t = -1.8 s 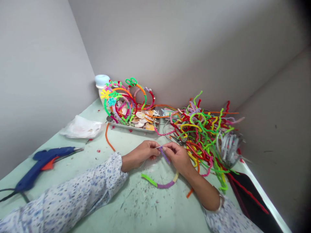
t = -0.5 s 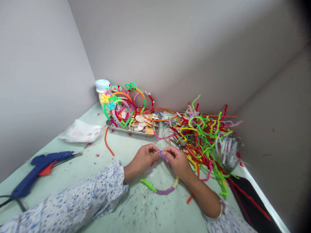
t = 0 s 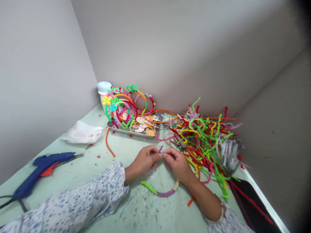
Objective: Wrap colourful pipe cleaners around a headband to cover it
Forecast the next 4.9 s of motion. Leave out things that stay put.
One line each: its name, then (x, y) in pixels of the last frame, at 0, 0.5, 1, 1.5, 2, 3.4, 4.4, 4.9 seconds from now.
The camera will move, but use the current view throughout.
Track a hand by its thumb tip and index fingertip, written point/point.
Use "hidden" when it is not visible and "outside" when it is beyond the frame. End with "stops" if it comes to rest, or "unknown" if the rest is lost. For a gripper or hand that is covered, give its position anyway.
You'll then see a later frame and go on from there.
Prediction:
purple pipe cleaner: (161, 151) (158, 150) (159, 149) (158, 150) (158, 150) (163, 153) (162, 155) (162, 158)

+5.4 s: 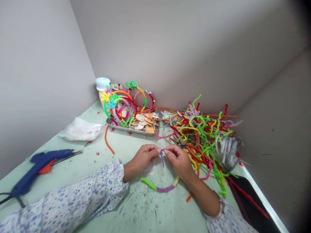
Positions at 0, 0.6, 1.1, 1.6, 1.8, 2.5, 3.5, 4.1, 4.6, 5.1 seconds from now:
purple pipe cleaner: (162, 155) (161, 155) (160, 153) (160, 152) (160, 152) (158, 148) (158, 149) (159, 148) (161, 149) (162, 149)
left hand: (161, 150)/(159, 158) (163, 153)/(161, 155) (162, 152)/(160, 154) (163, 151)/(160, 155) (163, 151)/(160, 155) (163, 150)/(160, 156) (162, 152)/(162, 156) (162, 150)/(160, 155) (158, 151)/(161, 148) (159, 150)/(162, 149)

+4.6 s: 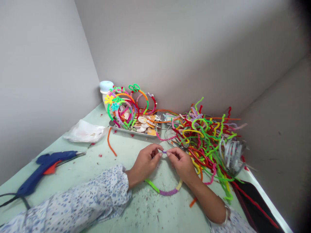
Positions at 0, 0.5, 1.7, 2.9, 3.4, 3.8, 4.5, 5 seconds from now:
left hand: (161, 154)/(163, 151) (161, 154)/(165, 152) (162, 153)/(164, 156) (164, 153)/(161, 160) (164, 158)/(165, 158) (162, 156)/(163, 156) stops

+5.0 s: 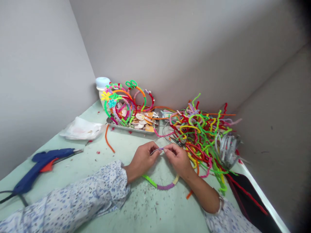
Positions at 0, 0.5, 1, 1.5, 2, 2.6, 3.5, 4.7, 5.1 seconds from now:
left hand: (161, 151)/(159, 153) (160, 149)/(159, 154) (160, 148)/(158, 154) (161, 148)/(158, 154) (159, 150)/(157, 155) (160, 149)/(157, 154) (159, 148)/(157, 155) (158, 149)/(163, 147) (158, 149)/(162, 148)

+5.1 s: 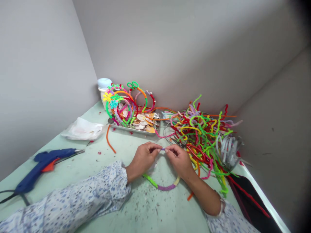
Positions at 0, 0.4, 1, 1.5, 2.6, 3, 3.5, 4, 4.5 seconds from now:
left hand: (159, 150)/(163, 149) (159, 150)/(162, 148) (159, 150)/(162, 152) (160, 149)/(162, 152) (161, 150)/(161, 154) stops

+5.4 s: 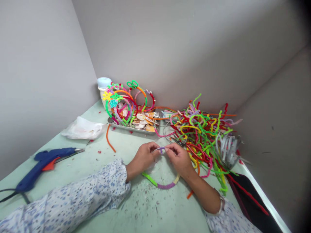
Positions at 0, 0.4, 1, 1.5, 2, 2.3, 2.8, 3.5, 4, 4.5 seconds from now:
left hand: (163, 150)/(161, 153) (162, 149)/(160, 152) (161, 149)/(158, 153) (160, 147)/(157, 154) (161, 147)/(158, 154) (161, 147)/(159, 153) (161, 147)/(158, 145) (160, 148)/(161, 148) (160, 147)/(161, 149) (161, 147)/(161, 152)

